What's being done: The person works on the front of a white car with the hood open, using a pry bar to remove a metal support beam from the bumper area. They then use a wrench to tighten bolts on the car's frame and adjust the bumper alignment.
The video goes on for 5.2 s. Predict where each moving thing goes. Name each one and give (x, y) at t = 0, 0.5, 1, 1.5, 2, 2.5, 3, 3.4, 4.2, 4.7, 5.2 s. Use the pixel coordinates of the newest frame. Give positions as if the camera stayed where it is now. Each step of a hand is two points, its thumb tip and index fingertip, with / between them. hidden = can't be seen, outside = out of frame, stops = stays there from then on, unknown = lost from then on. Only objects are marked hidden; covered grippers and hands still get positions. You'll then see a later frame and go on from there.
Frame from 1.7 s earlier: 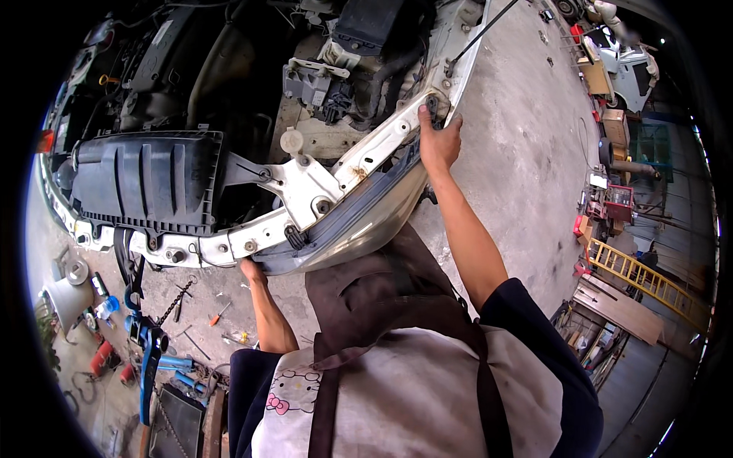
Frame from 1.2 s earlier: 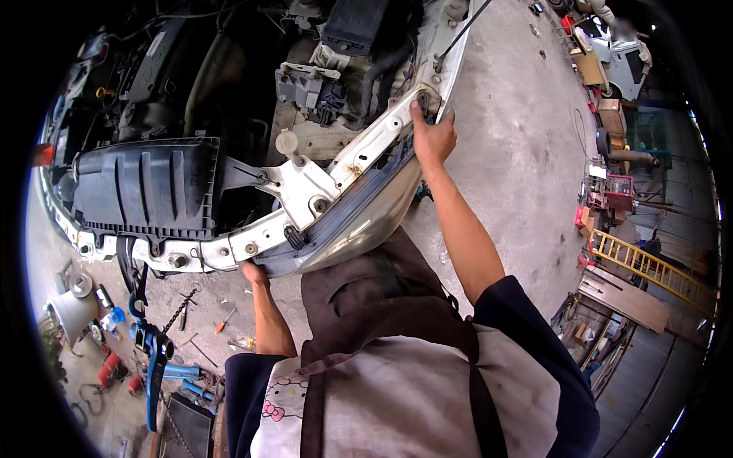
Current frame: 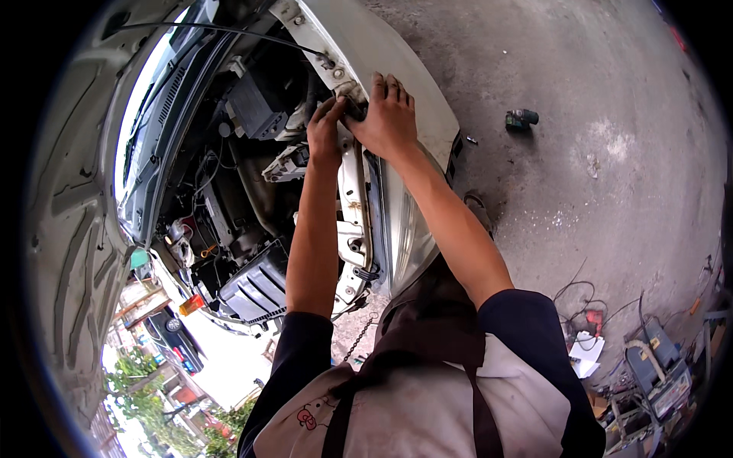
car headlight assembly: (403, 218) (386, 204) (387, 199) (408, 198) (398, 200) (397, 213) (390, 217) (382, 207) (363, 183) (369, 159) (369, 183)
left hand: (339, 100)/(341, 95) (327, 100)/(335, 93) (325, 100)/(340, 97) (348, 98)/(350, 102) (352, 97)/(353, 100) (351, 102)/(353, 97) (360, 101)/(357, 97) (352, 104)/(347, 100) (348, 109)/(343, 103) (341, 113)/(338, 104) (345, 114)/(340, 107)
right hand: (348, 113)/(381, 72) (446, 242)/(435, 245) (444, 241)/(431, 235) (421, 249)/(422, 233) (470, 177)/(481, 171) (361, 114)/(403, 78) (364, 112)/(403, 81) (361, 117)/(399, 84) (369, 141)/(395, 113) (367, 147)/(389, 119) (358, 136)/(394, 98)

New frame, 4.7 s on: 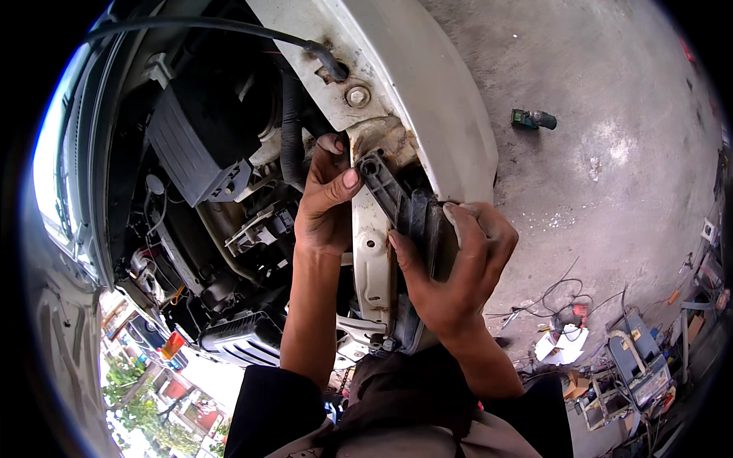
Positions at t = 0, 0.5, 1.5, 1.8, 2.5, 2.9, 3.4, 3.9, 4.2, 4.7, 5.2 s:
car headlight assembly: (419, 275) (416, 305) (460, 288) (464, 285) (462, 292) (457, 272) (430, 234) (443, 262) (443, 278) (447, 293) (458, 283)
left hand: (359, 174)/(345, 142) (363, 172)/(347, 147) (383, 316)/(393, 311) (379, 303)/(391, 289) (381, 311)/(393, 292) (374, 303)/(393, 288) (368, 309)/(375, 294) (373, 307)/(382, 294) (379, 313)/(377, 306) (379, 315)/(377, 312) (384, 308)/(390, 302)
right hand: (405, 236)/(457, 204) (389, 214)/(465, 159) (380, 126)/(474, 88) (387, 115)/(483, 87) (396, 98)/(492, 79) (389, 55)/(476, 28) (338, 28)/outside (364, 57)/(448, 19) (378, 63)/(467, 30) (387, 84)/(474, 57) (398, 108)/(473, 72)

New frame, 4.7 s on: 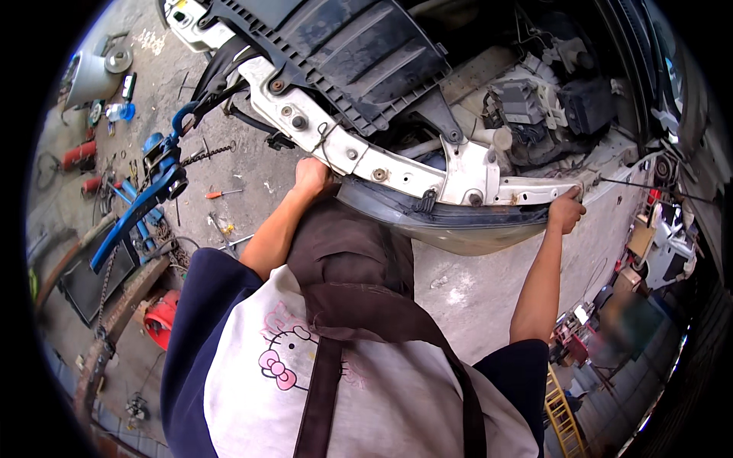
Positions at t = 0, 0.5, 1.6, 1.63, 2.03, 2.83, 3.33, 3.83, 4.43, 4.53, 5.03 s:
car headlight assembly: (452, 227) (449, 230) (445, 225) (445, 228) (467, 224) (485, 223) (484, 225) (485, 227) (464, 214) (465, 214) (467, 219)
left hand: (328, 167)/(327, 163) (312, 166)/(317, 169) (323, 162)/(340, 168) (323, 163)/(340, 170) (342, 201)/(328, 197) (567, 177)/(558, 173) (567, 182)/(558, 175) (566, 178)/(556, 167) (567, 175)/(556, 168) (568, 177)/(558, 170) (569, 182)/(558, 171)
right hand: (577, 187)/(578, 213) (570, 190)/(577, 214) (567, 190)/(572, 216) (566, 191)/(572, 217) (567, 188)/(571, 214) (559, 189)/(568, 216) (557, 189)/(564, 217) (549, 208)/(547, 220) (381, 218)/(384, 200) (382, 218)/(385, 198) (387, 219)/(386, 198)

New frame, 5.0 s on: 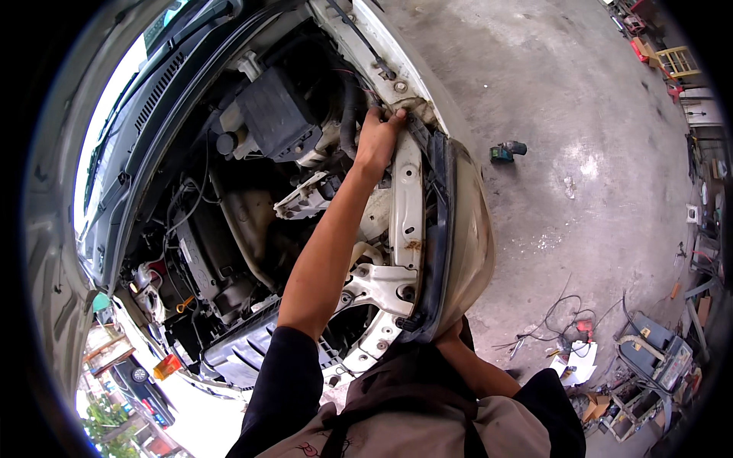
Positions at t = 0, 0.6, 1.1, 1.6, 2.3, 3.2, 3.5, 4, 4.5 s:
car headlight assembly: (460, 240) (466, 240) (467, 235) (456, 238) (468, 218) (469, 209) (470, 220) (463, 225) (467, 227)
small metal bolt: hidden hidden hidden hidden hidden (183, 59) (186, 79) (356, 78) (420, 113)
left hand: (403, 109)/(395, 116) (412, 110)/(397, 110) (411, 102)/(393, 110) (404, 114)/(391, 127) (417, 102)/(399, 112) (419, 107)/(405, 117) (415, 108)/(405, 125) (411, 108)/(399, 126) (406, 109)/(400, 127)
right hand: (452, 300)/(435, 290) (426, 301)/(442, 285) (469, 283)/(453, 280) (481, 263)/(470, 281) (169, 99)/(185, 97) (181, 63)/(185, 57) (180, 68)/(184, 78) (347, 68)/(346, 81) (419, 110)/(423, 112)

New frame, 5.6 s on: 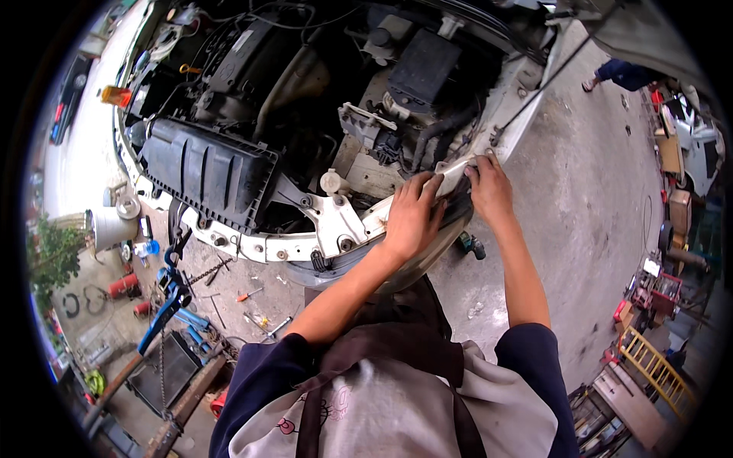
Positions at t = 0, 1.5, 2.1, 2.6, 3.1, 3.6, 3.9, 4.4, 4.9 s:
car headlight assembly: (403, 261) (384, 233) (393, 238) (387, 257) (384, 245) (390, 230) (401, 252) stops
left hand: (442, 204)/(440, 177) (452, 139)/(451, 131) (449, 143)/(451, 127) (407, 322)/(401, 309) (289, 373)/(287, 374) (257, 383)/(255, 383) (186, 353)/(185, 353) (154, 336)/(153, 337) (158, 333)/(157, 334)
right hand: (470, 167)/(478, 161) (349, 281)/(365, 257) (357, 278)/(371, 264) (392, 286)/(377, 274) (396, 269)/(380, 263) (405, 258)/(393, 247) (409, 284)/(388, 268) (408, 288)/(384, 284) (413, 277)/(399, 263)

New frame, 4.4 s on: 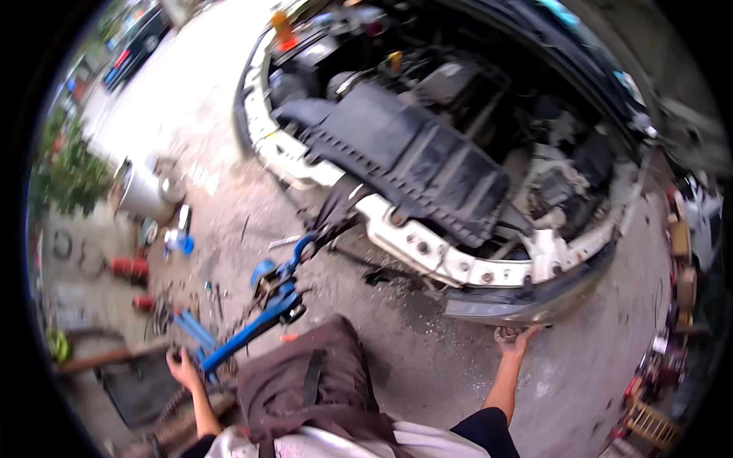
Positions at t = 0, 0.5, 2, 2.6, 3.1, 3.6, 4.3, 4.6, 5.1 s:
car headlight assembly: (536, 302) (539, 297) (540, 291) (532, 300) (522, 304) (532, 280) (519, 274) (517, 279) (528, 286)
T-handle socket wrench: (283, 242) (283, 242) (283, 242) (321, 281) hidden hidden hidden (330, 309) (364, 311)
left hand: (183, 349)/(181, 350) (193, 347)/(189, 347) (312, 384)/(307, 381) (327, 298)/(323, 295) (326, 289)/(324, 287) (372, 293)/(370, 291) (407, 306)/(404, 307) (369, 338)/(366, 339) (420, 349)/(421, 351)
right hand: (542, 327)/(517, 326) (557, 312)/(530, 307) (547, 317)/(520, 309) (555, 319)/(543, 308) (543, 324)/(528, 310) (514, 313)/(508, 307) (495, 317)/(490, 310) (496, 316)/(493, 310) (511, 319)/(506, 317)

